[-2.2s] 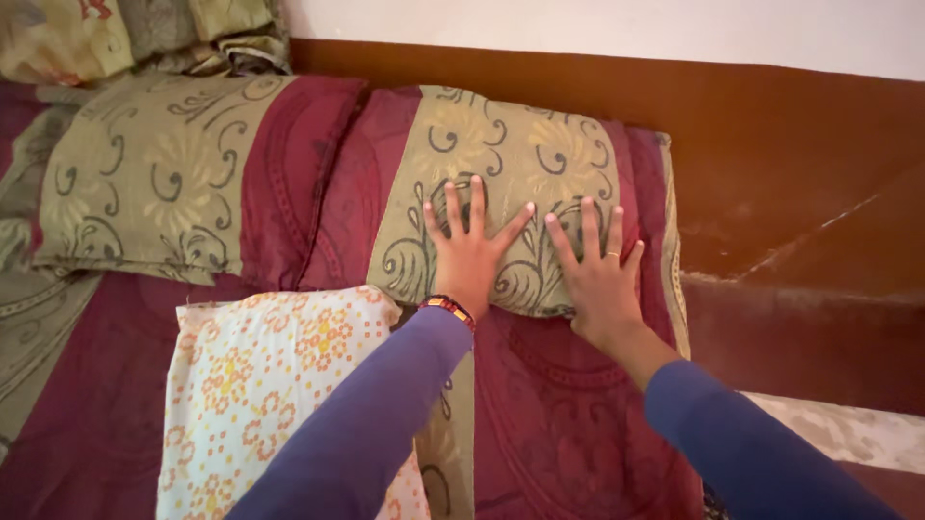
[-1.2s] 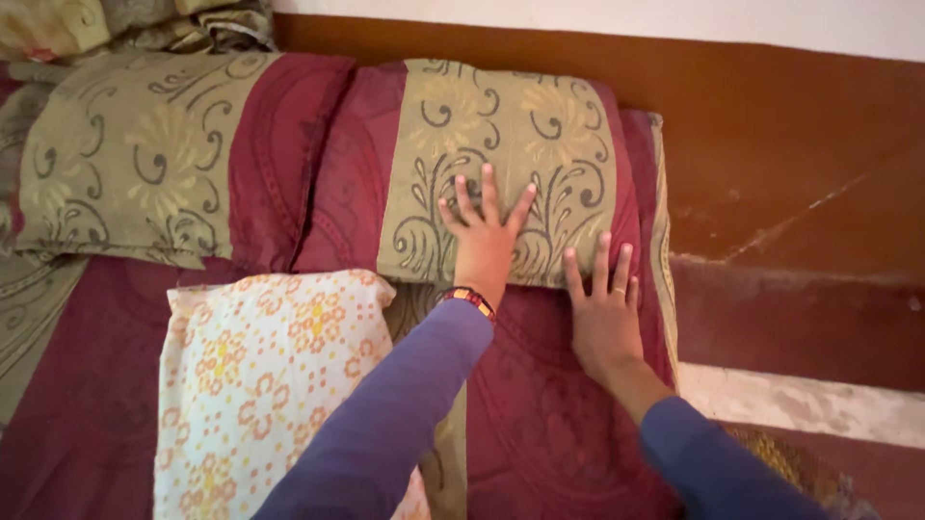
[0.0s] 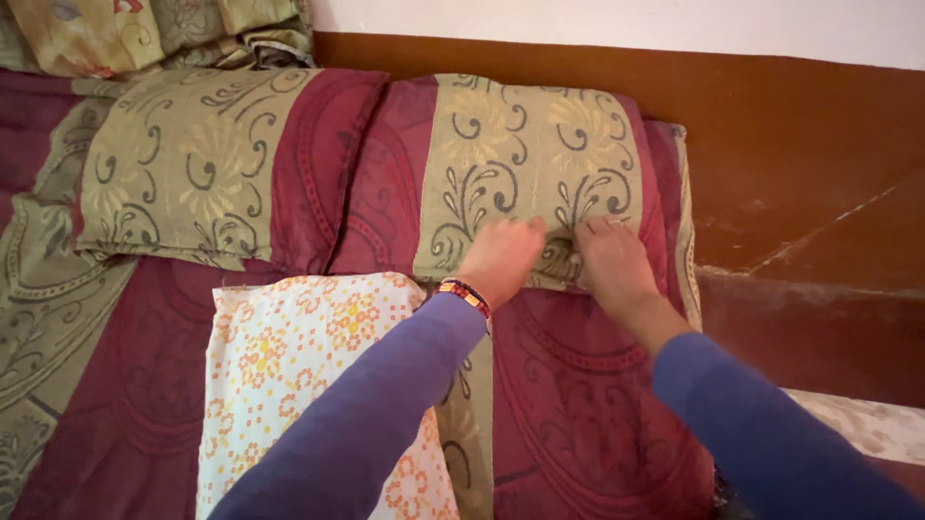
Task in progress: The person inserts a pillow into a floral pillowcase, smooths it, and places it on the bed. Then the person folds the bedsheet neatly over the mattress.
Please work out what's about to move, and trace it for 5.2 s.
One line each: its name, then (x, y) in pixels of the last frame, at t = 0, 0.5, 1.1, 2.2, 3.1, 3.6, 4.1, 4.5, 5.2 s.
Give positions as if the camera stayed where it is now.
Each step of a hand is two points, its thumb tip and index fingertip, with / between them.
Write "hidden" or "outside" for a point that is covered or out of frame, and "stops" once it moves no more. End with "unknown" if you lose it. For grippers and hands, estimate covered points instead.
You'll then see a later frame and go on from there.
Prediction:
left hand: (519, 250)/(527, 241) (537, 276)/(542, 258) (547, 242)/(535, 223) (564, 256)/(547, 232) (601, 267)/(589, 237) (559, 236)/(541, 236) (561, 222)/(544, 232) (555, 172)/(506, 160) (571, 192)/(475, 173)
right hand: (580, 257)/(580, 241) (605, 288)/(595, 273) (603, 238)/(624, 229) (639, 264)/(650, 244) (597, 203)/(589, 160) (593, 195)/(602, 184) (609, 169)/(613, 165) (573, 150)/(565, 118) (547, 121)/(543, 86)

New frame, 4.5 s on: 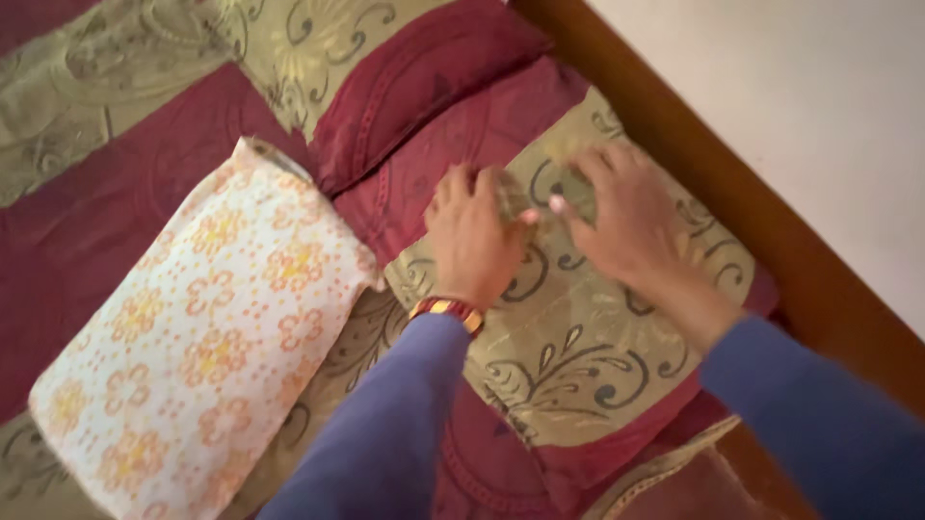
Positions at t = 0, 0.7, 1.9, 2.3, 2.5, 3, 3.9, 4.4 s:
left hand: (531, 217)/(493, 175) (547, 244)/(474, 167) (536, 235)/(420, 190) (551, 223)/(421, 187) (549, 227)/(414, 170) (559, 205)/(539, 116) (548, 213)/(515, 122) (555, 215)/(522, 111)
right hand: (557, 208)/(571, 172) (568, 162)/(597, 124) (536, 207)/(570, 138) (538, 179)/(566, 115) (541, 170)/(567, 106) (558, 145)/(575, 117) (582, 141)/(595, 143) (631, 123)/(629, 125)

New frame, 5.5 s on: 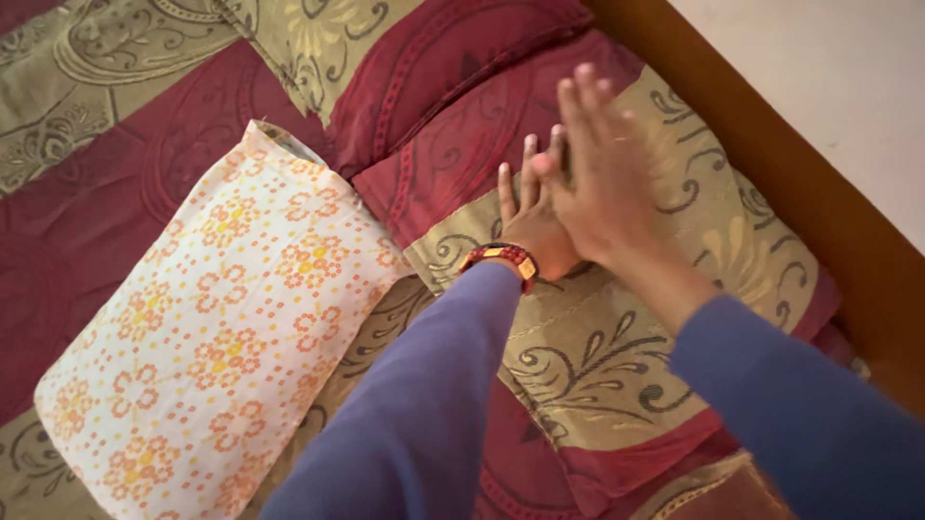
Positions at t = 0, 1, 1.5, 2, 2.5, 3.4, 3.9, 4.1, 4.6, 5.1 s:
white pillow with orange floral pillowcase: (214, 326) (214, 326) (214, 326) (214, 326) (230, 325) (228, 318) (256, 326) (253, 324) (264, 323) (239, 304)
left hand: (605, 232)/(589, 136) (582, 236)/(583, 159) (592, 250)/(551, 152) (556, 269)/(547, 171) (402, 268)/(366, 220) (388, 241)/(375, 217) (347, 198)/(311, 156) (344, 201)/(279, 147) (325, 191)/(235, 174) (68, 179)/(79, 158)
right hand: (551, 151)/(584, 82) (585, 205)/(624, 147) (590, 205)/(653, 147) (550, 229)/(596, 167) (437, 286)/(433, 239) (391, 275)/(390, 247) (355, 246)/(426, 272) (346, 237)/(421, 267) (342, 235)/(397, 255) (239, 223)/(299, 199)

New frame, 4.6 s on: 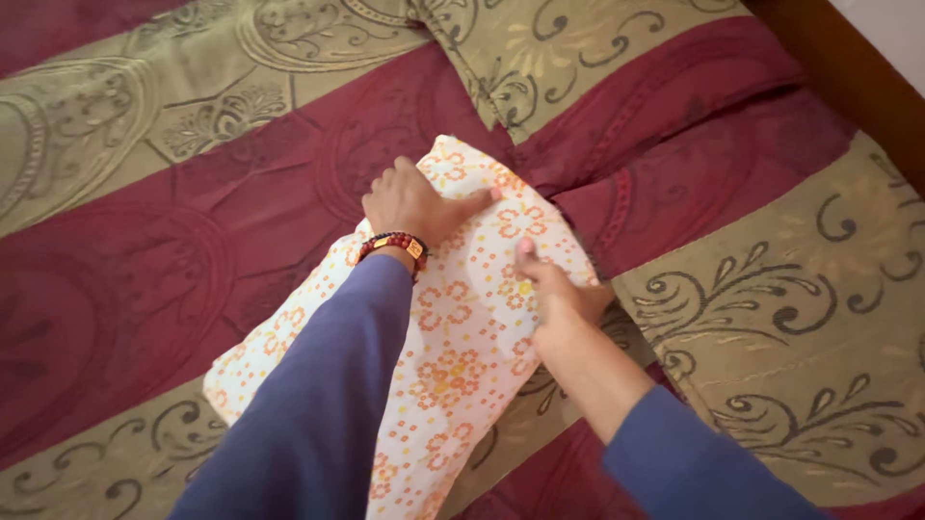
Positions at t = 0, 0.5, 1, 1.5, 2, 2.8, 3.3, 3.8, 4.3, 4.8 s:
white pillow with orange floral pillowcase: (412, 318) (404, 325) (737, 225) (860, 156) (734, 204) (739, 221) (741, 214) (833, 206) (869, 222) outside
left hand: (495, 198)/(408, 178) (362, 203)/(346, 178) outside/(416, 38) outside/(573, 52) (533, 65)/(454, 70) (512, 62)/(504, 73) (563, 94)/(499, 144) outside/(612, 24) (682, 102)/(602, 107) outside/(769, 156)
right hand: (512, 242)/(556, 263) (471, 240)/(519, 215) unknown

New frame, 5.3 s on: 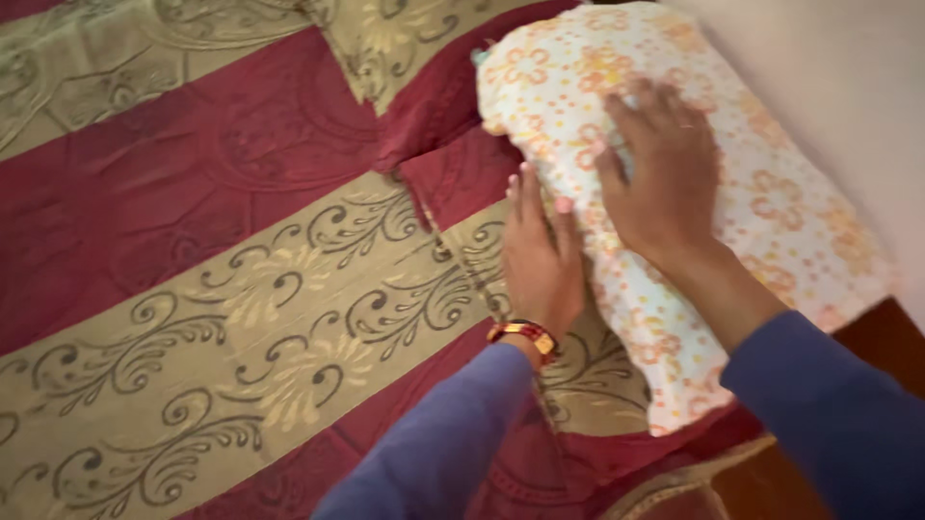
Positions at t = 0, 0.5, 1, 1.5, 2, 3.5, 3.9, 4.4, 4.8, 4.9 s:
white pillow with orange floral pillowcase: (687, 209) (444, 98) stops
maroon and olive striped bedsheet: (260, 246) (260, 246) (260, 246) (260, 246) (260, 246) (127, 207) (140, 201) (132, 200) (102, 186) (94, 175)
left hand: (563, 201)/(523, 165) (331, 241)/(280, 218) (333, 289)/(290, 188) (328, 287)/(288, 186) (331, 266)/(279, 196) (302, 188)/(282, 180) (301, 189)/(291, 188) (306, 202)/(296, 194) (300, 154)/(278, 143) (301, 152)/(276, 132)
right hand: (598, 149)/(608, 93) (382, 233)/(366, 188) (358, 291)/(355, 179) (333, 275)/(353, 178) (337, 239)/(337, 191) (348, 173)/(351, 164) (357, 171)/(357, 169) (370, 185)/(368, 185) (341, 145)/(347, 123) (337, 147)/(340, 118)

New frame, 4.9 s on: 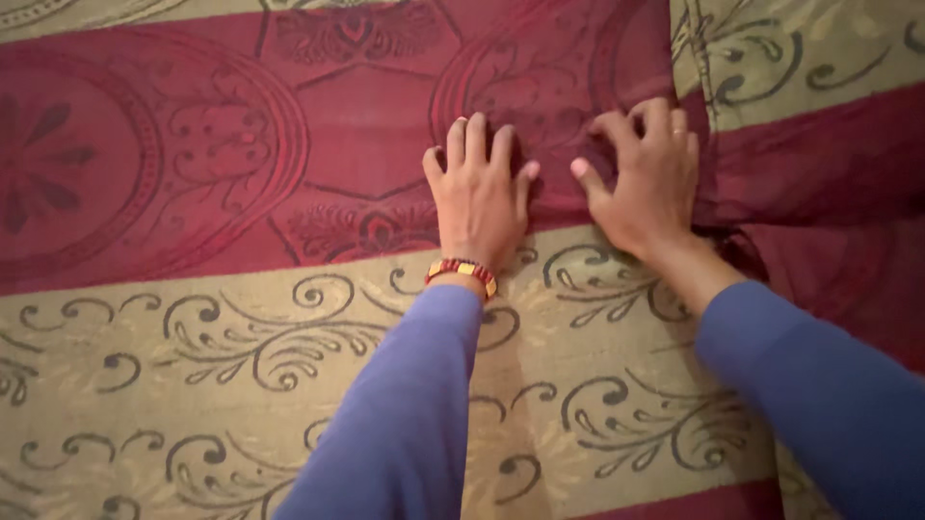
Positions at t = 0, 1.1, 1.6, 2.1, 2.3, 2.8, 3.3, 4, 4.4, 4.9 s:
maroon and olive striped bedsheet: (361, 260) (356, 266) (355, 263) (358, 247) (356, 246) (367, 252) (366, 257) (380, 246) stops
left hand: (534, 165)/(509, 129) (506, 137)/(501, 132) (539, 144)/(509, 137) (543, 168)/(517, 144) (524, 229)/(519, 203) (526, 214)/(523, 209) (544, 252)/(522, 247) (537, 265)/(536, 241) (543, 275)/(526, 257) (543, 280)/(541, 260)
right hand: (575, 163)/(595, 125) (591, 122)/(602, 123) (568, 127)/(603, 148) (556, 199)/(579, 158) (559, 219)/(574, 196) (581, 217)/(587, 212) (545, 261)/(577, 249) (547, 227)/(570, 248) (564, 249)/(585, 262) (550, 290)/(570, 278)

